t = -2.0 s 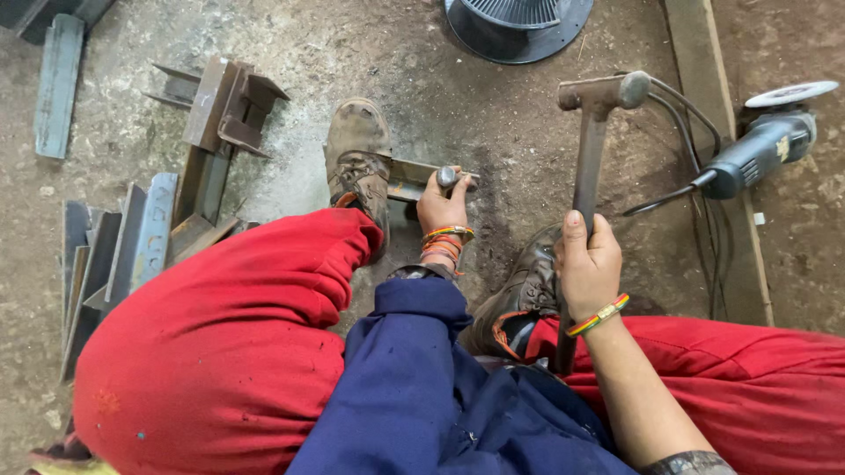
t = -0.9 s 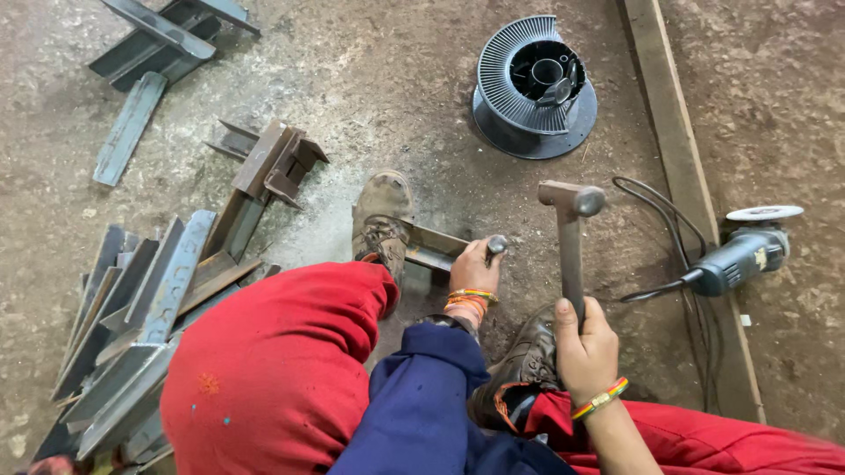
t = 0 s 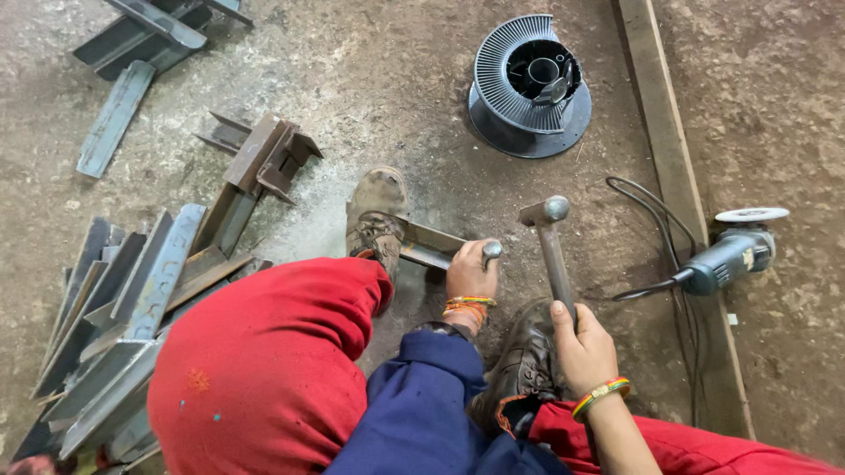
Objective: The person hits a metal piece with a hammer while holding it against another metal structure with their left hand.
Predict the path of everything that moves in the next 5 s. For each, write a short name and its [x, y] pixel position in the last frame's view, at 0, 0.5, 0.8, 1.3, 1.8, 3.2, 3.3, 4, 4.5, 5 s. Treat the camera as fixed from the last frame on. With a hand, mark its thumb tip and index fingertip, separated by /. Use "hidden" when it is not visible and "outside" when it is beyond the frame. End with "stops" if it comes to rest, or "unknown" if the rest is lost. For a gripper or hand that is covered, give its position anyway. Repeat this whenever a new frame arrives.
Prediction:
steel hammer with long metal handle: [557, 272] [530, 280] [541, 274] [543, 276] [526, 282] [516, 280] [521, 277] [546, 280] [557, 281] [615, 255]
steel chisel punch: [490, 253] [486, 262] [487, 253] [479, 250] [480, 248] [475, 249] [476, 254] [474, 240] [473, 245] [481, 242]
left hand: [496, 254]/[493, 241] [486, 261]/[494, 248] [493, 254]/[488, 243] [487, 248]/[479, 240] [487, 252]/[480, 241] [483, 254]/[478, 242] [480, 259]/[476, 246] [486, 245]/[476, 235] [488, 243]/[476, 236] [494, 246]/[488, 237]
right hand: [558, 305]/[560, 317] [537, 306]/[549, 321] [544, 304]/[547, 311] [545, 304]/[548, 316] [532, 307]/[546, 320] [522, 305]/[541, 317] [530, 303]/[546, 318] [546, 310]/[563, 319] [567, 309]/[589, 311] [625, 282]/[662, 285]

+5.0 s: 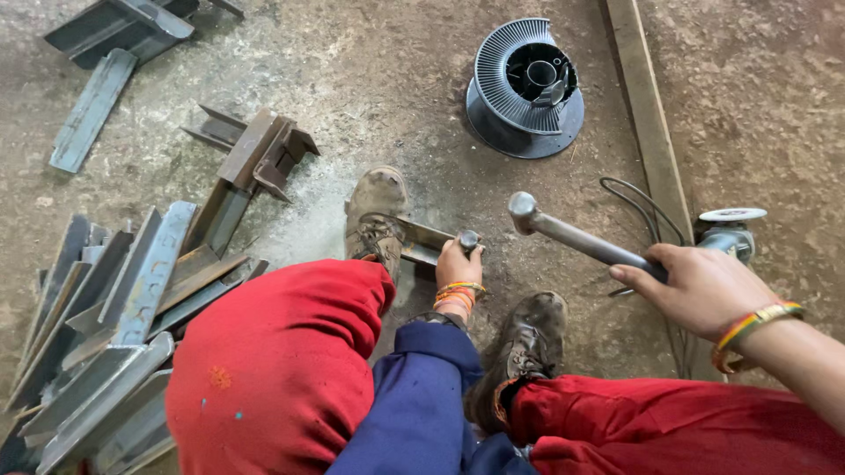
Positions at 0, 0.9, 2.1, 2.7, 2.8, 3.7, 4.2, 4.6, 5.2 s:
steel hammer with long metal handle: [605, 251] [549, 223] [591, 225] [570, 255] [563, 257] [541, 237] [559, 241] [572, 202] [568, 217]
steel chisel punch: [467, 244] [465, 242] [449, 235] [455, 237] [463, 236] [473, 245] [478, 252] [475, 240] [476, 251]
right hand: [616, 276]/[647, 278] [553, 247]/[582, 245] [591, 241]/[618, 241] [564, 266]/[592, 257] [564, 270]/[594, 260] [543, 254]/[576, 252] [555, 256]/[586, 253] [572, 218]/[603, 227] [573, 236]/[601, 237]

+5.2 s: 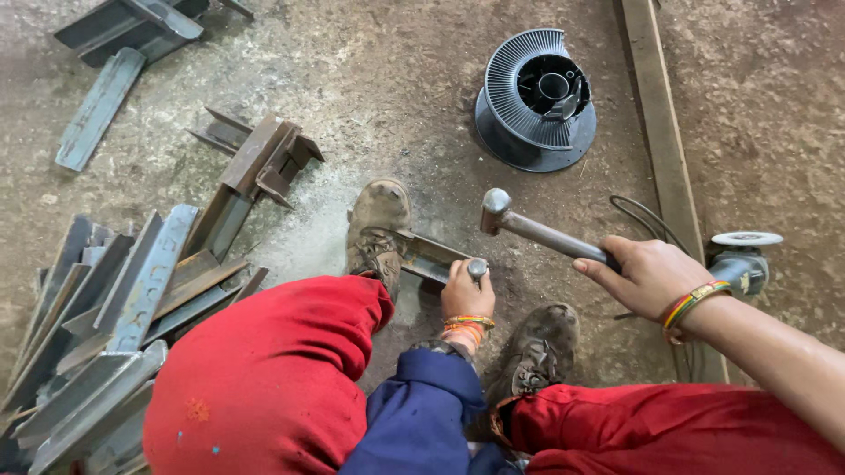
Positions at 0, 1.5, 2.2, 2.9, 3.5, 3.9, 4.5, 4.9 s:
steel hammer with long metal handle: [574, 245] [572, 280] [584, 256] [584, 256] [582, 267] [581, 275] [572, 266] [583, 255]
right hand: [579, 267]/[608, 268] [579, 298]/[603, 286] [590, 277]/[618, 275] [590, 276]/[622, 269] [583, 286]/[609, 277] [585, 296]/[606, 286] [575, 288]/[596, 278] [578, 276]/[603, 271]

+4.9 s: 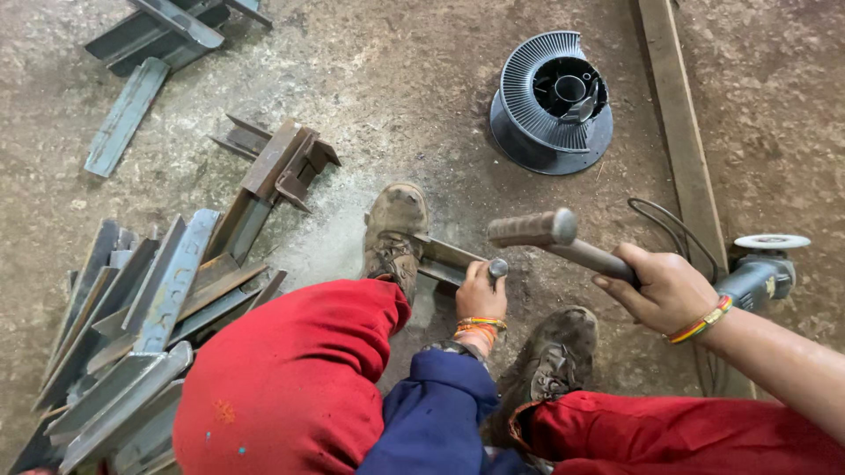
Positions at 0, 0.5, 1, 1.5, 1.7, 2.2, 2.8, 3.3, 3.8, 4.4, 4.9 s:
steel hammer with long metal handle: [602, 263] [605, 255] [602, 258] [597, 250] [600, 245] [597, 251] [601, 259] [601, 263] [620, 301] [605, 253] [603, 267]
left hand: [503, 275]/[491, 263] [504, 273]/[494, 265] [503, 272]/[492, 263] [502, 272]/[494, 263] [504, 272]/[495, 264] [502, 270]/[491, 266] [509, 283]/[505, 275] [513, 279]/[506, 268] [500, 280]/[495, 273] [510, 278]/[502, 265] [504, 284]/[501, 272]
right hand: [597, 284]/[623, 280] [602, 279]/[625, 272] [598, 280]/[624, 275] [602, 272]/[630, 272] [603, 267]/[625, 265] [601, 274]/[632, 275] [602, 282]/[627, 276] [599, 286]/[630, 279] [622, 317]/[652, 305] [610, 276]/[632, 268] [610, 290]/[638, 283]

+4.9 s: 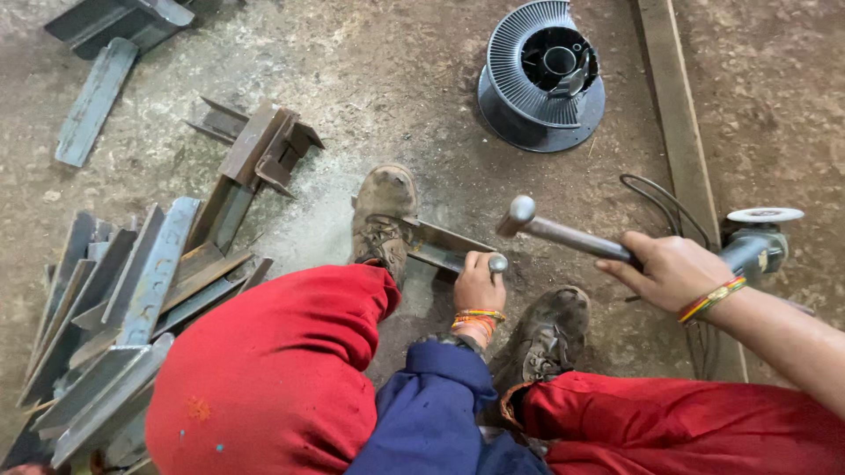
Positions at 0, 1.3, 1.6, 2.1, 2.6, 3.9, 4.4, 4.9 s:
steel hammer with long metal handle: [597, 245] [599, 234] [597, 246] [599, 239] [593, 254] [597, 229] [590, 268] [600, 226]
right hand: [604, 269]/[632, 261] [604, 256]/[627, 253] [595, 271]/[629, 263] [600, 262]/[629, 256] [593, 276]/[621, 266] [603, 254]/[624, 248] [602, 285]/[626, 274] [603, 250]/[628, 247]

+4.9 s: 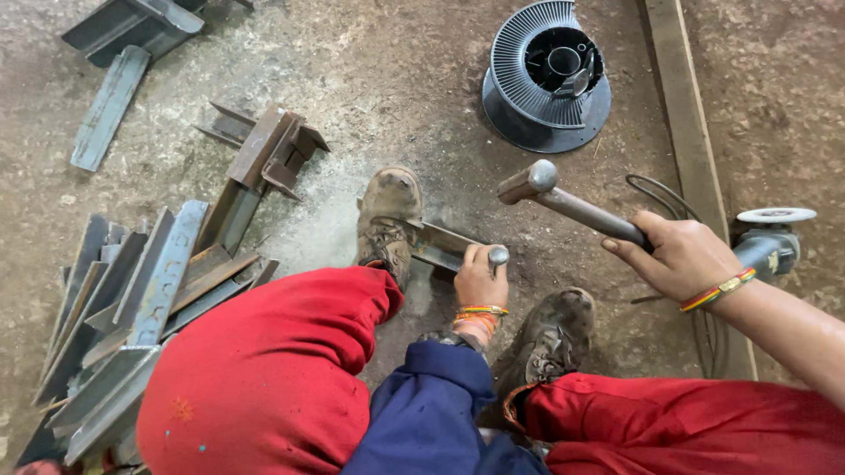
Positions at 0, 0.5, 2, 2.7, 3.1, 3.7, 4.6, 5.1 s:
steel hammer with long metal handle: [607, 223] [593, 272] [608, 236] [597, 209] [600, 212] [592, 248] [684, 297] [657, 304]
steel chisel punch: [496, 259] [494, 270] [476, 234] [474, 239] [487, 245] [484, 250] [433, 275] outside
left hand: [504, 257]/[498, 247] [501, 272]/[494, 256] [494, 239]/[484, 226] [495, 240]/[484, 232] [501, 246]/[490, 238] [497, 252]/[486, 243] [453, 265]/[441, 261] outside
right hand: [610, 247]/[636, 244] [599, 291]/[622, 274] [614, 253]/[647, 255] [596, 231]/[634, 239] [599, 233]/[635, 243] [596, 265]/[622, 260] [693, 319]/[712, 313] [697, 329]/[687, 307]

